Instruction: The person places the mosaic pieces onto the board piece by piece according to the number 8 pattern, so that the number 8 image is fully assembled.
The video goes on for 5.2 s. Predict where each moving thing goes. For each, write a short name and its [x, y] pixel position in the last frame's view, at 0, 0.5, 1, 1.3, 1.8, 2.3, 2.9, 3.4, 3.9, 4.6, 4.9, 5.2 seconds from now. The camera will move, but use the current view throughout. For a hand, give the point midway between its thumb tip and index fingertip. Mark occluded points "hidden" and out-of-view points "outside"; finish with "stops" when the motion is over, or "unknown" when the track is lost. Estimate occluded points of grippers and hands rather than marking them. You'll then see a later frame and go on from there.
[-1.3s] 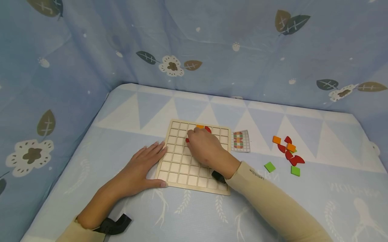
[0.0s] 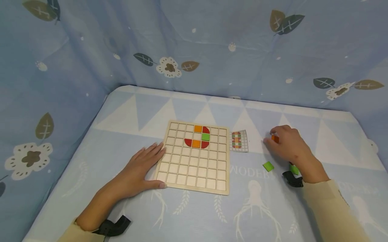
green square tile: hidden hidden hidden hidden hidden [288, 171] [283, 173] [252, 160] [208, 138] [189, 134] stops
red quarter-circle tile: [284, 157] [282, 160] [283, 169] [283, 171] [284, 175] [283, 176] [274, 176] hidden hidden hidden hidden hidden
orange square tile: [275, 139] [279, 142] [279, 150] stops
right hand: [267, 136] [276, 142] [279, 157] [280, 161] [280, 165] [288, 174] [284, 178] [254, 164] [211, 141] [193, 136] stops

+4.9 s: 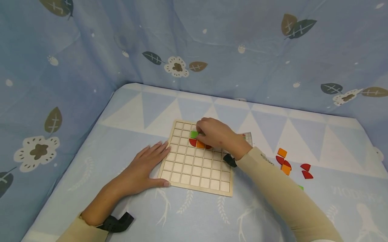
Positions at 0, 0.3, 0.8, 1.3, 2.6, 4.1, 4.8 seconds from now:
red quarter-circle tile: [306, 167] [306, 167] [306, 167] [306, 167] [305, 168] [262, 138] [204, 129]
right hand: [197, 137] [199, 136] [247, 148] [287, 161] [306, 169] [264, 138] [205, 126]

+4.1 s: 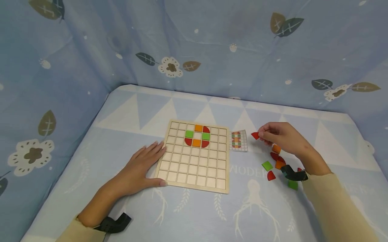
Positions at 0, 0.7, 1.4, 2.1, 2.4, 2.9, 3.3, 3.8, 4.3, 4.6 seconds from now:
red quarter-circle tile: [255, 135] [198, 128] [190, 128] stops
right hand: [258, 136] [199, 125] [190, 125] [193, 127] [196, 131] [233, 154] [268, 165] [267, 169] [270, 175] [270, 176]

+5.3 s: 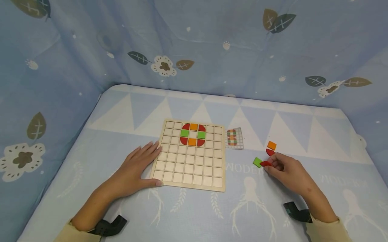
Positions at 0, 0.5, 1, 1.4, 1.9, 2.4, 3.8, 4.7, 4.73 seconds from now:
orange square tile: hidden hidden hidden hidden hidden [282, 159] [198, 144] [191, 151] [191, 151]
right hand: [266, 168] [265, 165] [263, 164] [262, 165] [270, 153] [282, 160] [199, 145] [190, 152] [190, 152]

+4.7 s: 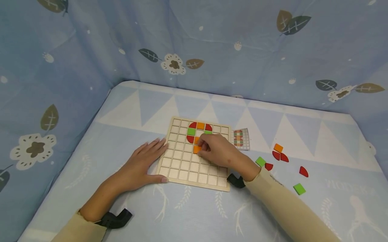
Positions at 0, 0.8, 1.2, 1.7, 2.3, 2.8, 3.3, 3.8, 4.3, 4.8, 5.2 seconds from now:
red quarter-circle tile: [269, 167] [269, 167] [269, 167] [269, 166] [270, 163] [270, 160] [252, 161] [218, 152] [208, 150] stops
right hand: [196, 151] [201, 152] [243, 159] [269, 167] [271, 168] [271, 164] [251, 163] [219, 152] [206, 149] stops

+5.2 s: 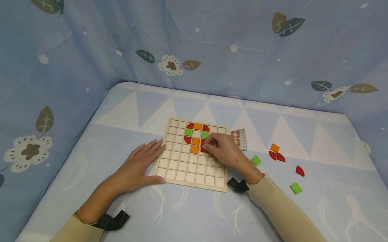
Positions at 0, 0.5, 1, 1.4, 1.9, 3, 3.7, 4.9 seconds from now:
green square tile: [256, 160] [256, 160] [256, 160] [255, 161] [256, 160] [238, 165] [210, 155] [203, 160]
right hand: [202, 148] [201, 150] [216, 157] [255, 160] [256, 163] [241, 166] [212, 155] [204, 158]

